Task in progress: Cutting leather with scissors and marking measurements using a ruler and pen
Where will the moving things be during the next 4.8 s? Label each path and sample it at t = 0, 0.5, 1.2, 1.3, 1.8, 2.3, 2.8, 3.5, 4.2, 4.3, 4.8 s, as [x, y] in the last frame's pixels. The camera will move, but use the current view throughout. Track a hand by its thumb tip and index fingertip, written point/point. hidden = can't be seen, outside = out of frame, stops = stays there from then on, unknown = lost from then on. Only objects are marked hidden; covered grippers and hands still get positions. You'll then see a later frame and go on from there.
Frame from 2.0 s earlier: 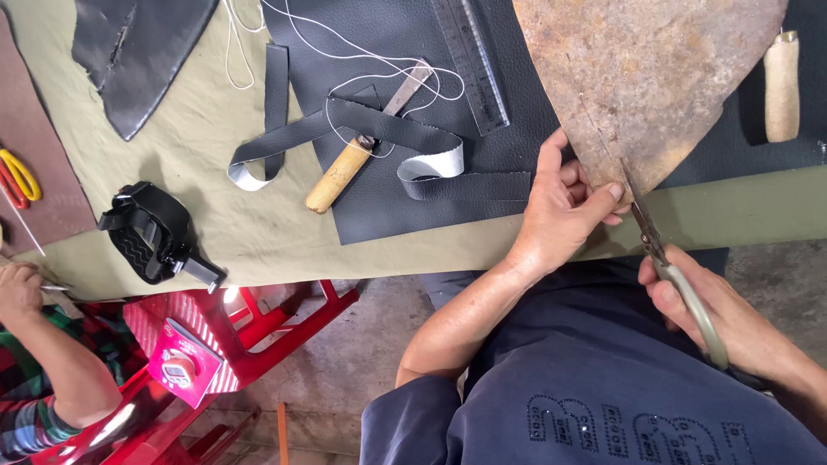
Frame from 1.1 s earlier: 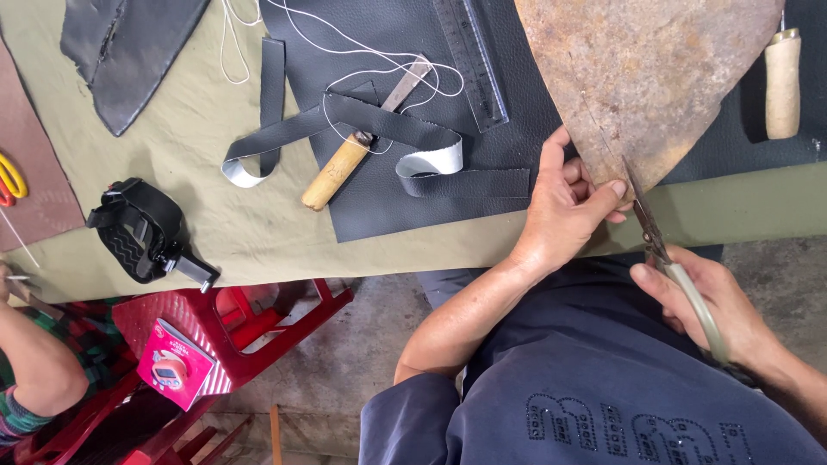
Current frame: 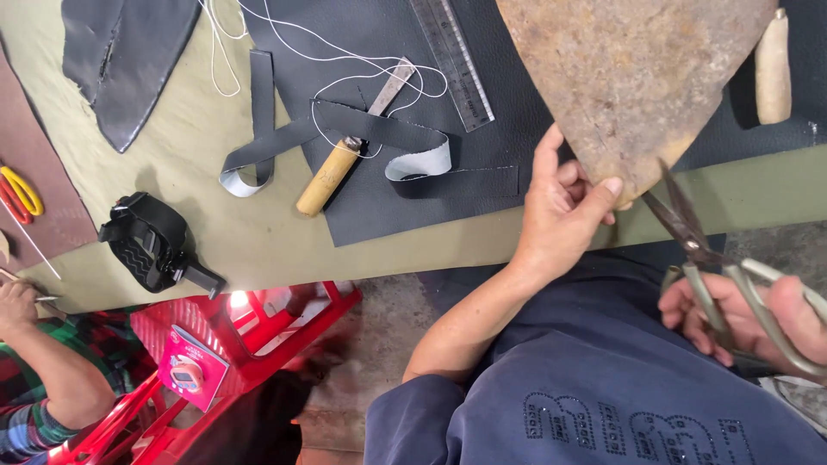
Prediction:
large metal scissors: [711, 261] [723, 265] [687, 263] [684, 261] [677, 256] [677, 256] [681, 256] [684, 253] [682, 254] stops
mottled brown teardrop-shaped sheet: [629, 67] [644, 66] [638, 70] [637, 70] [636, 76] [636, 78] stops
left hand: [615, 183]/[567, 122] [636, 203]/[603, 133] [638, 206]/[609, 149] [638, 207]/[611, 154] [637, 206]/[609, 156] [639, 206]/[608, 157] [640, 206]/[612, 154] [641, 209]/[618, 159] stops
right hand: [783, 273]/[662, 307] [781, 305]/[690, 300] [701, 299]/[663, 289] [694, 296]/[656, 287] [679, 291]/[658, 287] [684, 305]/[654, 281] [697, 304]/[655, 281] [728, 300]/[656, 284] [710, 306]/[644, 273] [711, 304]/[645, 274] [660, 273]/[677, 299]

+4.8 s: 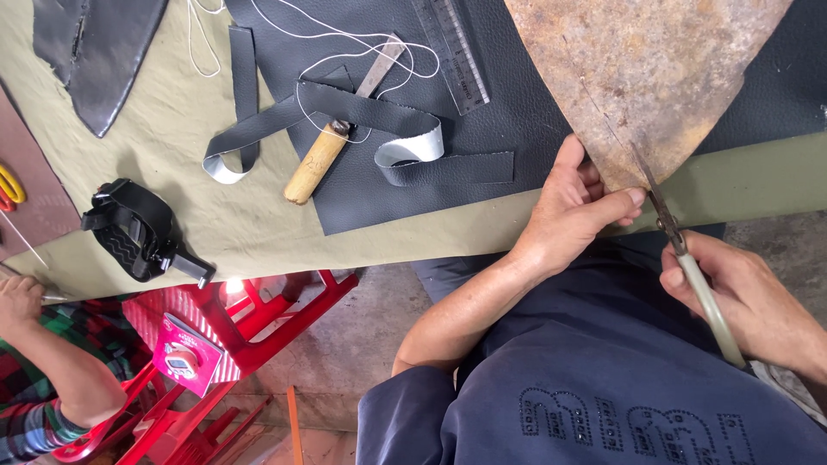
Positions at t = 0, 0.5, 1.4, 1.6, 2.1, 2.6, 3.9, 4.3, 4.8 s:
left hand: [640, 199]/[620, 145] [638, 198]/[619, 145] [620, 181]/[602, 138] [619, 181]/[603, 138] [618, 179]/[600, 136] [618, 179]/[599, 135] [619, 183]/[593, 129] [615, 182]/[590, 126] [620, 185]/[597, 130]
right hand: [659, 262]/[675, 288] [655, 275]/[699, 291] [690, 296]/[639, 276] [694, 304]/[629, 261] [652, 267]/[657, 286] [642, 273]/[665, 286] [638, 260]/[660, 276] [661, 271]/[627, 272] [654, 245]/[647, 273]

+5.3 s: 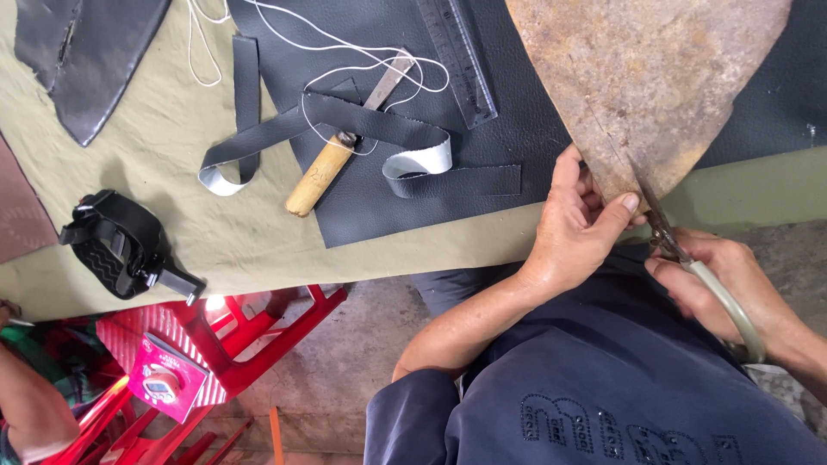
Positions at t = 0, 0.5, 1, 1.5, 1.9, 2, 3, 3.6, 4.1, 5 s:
large metal scissors: [676, 253] [665, 253] [658, 251] [660, 253] [656, 252] [653, 250] [651, 245] stops
left hand: [632, 200]/[603, 142] [621, 194]/[598, 144] [612, 183]/[587, 141] [613, 184]/[588, 141] [612, 183]/[585, 140] [599, 171]/[573, 129] stops
right hand: [654, 264]/[663, 283] [635, 266]/[653, 288] [656, 263]/[630, 282] [628, 260]/[649, 286] [628, 261]/[647, 287] [625, 262]/[639, 285] [643, 257]/[665, 293] [619, 257]/[659, 278] [648, 276]/[617, 274] [624, 257]/[649, 290]

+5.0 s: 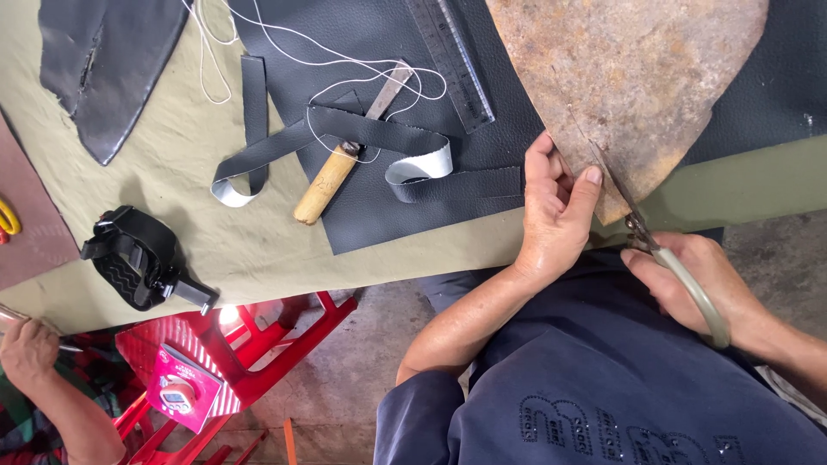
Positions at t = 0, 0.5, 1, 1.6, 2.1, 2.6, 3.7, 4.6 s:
left hand: [595, 172]/[565, 133] [571, 159]/[542, 124] [571, 148]/[555, 132] [576, 147]/[540, 112] [575, 145]/[550, 111] [576, 148]/[554, 115] [590, 168]/[576, 139] [583, 171]/[572, 147]
right hand: [628, 253]/[655, 285] [616, 254]/[637, 282] [631, 256]/[627, 279] [643, 256]/[623, 278] [629, 241]/[645, 286] [623, 250]/[641, 281] [618, 255]/[652, 283] [626, 272]/[611, 276]

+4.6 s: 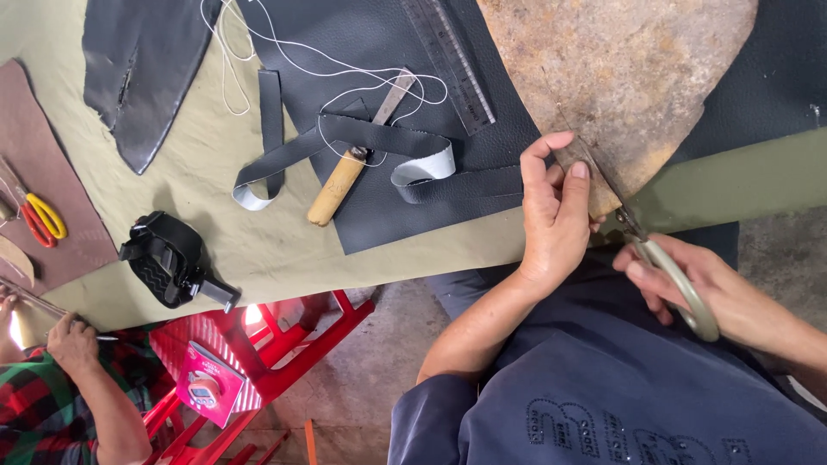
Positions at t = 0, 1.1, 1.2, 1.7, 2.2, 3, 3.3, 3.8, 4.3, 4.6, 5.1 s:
large metal scissors: [638, 236] [656, 237] [654, 235] [656, 242] [652, 236] [655, 235] [653, 232] [661, 235] [664, 231] [658, 235] [743, 265]
left hand: [579, 168]/[569, 145] [599, 168]/[592, 155] [598, 168]/[590, 155] [595, 170]/[587, 157] [574, 158]/[564, 138] [573, 156]/[569, 144] [576, 158]/[575, 146] [579, 154]/[577, 144] [582, 157]/[580, 147] [599, 172]/[583, 150] [586, 171]/[573, 152]
right hand: [630, 268]/[616, 273] [631, 243]/[673, 275] [627, 246]/[667, 273] [630, 249]/[647, 275] [638, 250]/[652, 280] [677, 242]/[653, 290] [663, 242]/[649, 283] [699, 265]/[627, 270] [678, 244]/[632, 271] [655, 260]/[632, 265] [789, 303]/[726, 301]

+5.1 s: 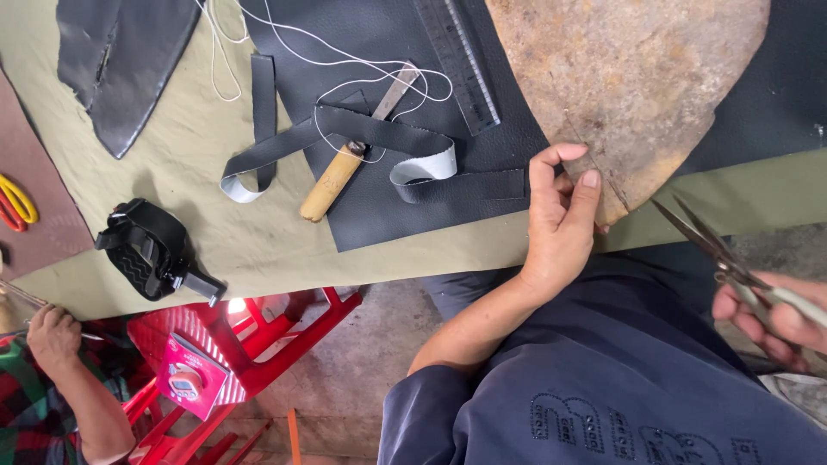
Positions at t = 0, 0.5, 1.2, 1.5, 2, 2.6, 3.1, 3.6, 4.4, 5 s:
large metal scissors: [737, 275] [746, 278] [750, 240] [684, 239] [660, 252] [675, 252] [698, 264] [701, 264] [669, 253] [659, 250]
left hand: [593, 177]/[580, 157] [587, 180]/[571, 155] [587, 191]/[560, 161] [619, 217]/[600, 180] [631, 218]/[588, 160] [570, 196]/[545, 164] [599, 206]/[559, 163] [604, 196]/[584, 158] [616, 210]/[595, 182] [603, 188]/[571, 156]
right hand: [781, 315]/[716, 309] [793, 307]/[728, 309] [790, 268]/[728, 301] [785, 270]/[655, 301] [755, 275]/[646, 317] [753, 274]/[646, 311] [758, 288]/[676, 314] [747, 279]/[679, 313] [679, 273]/[647, 289] [681, 270]/[635, 289]

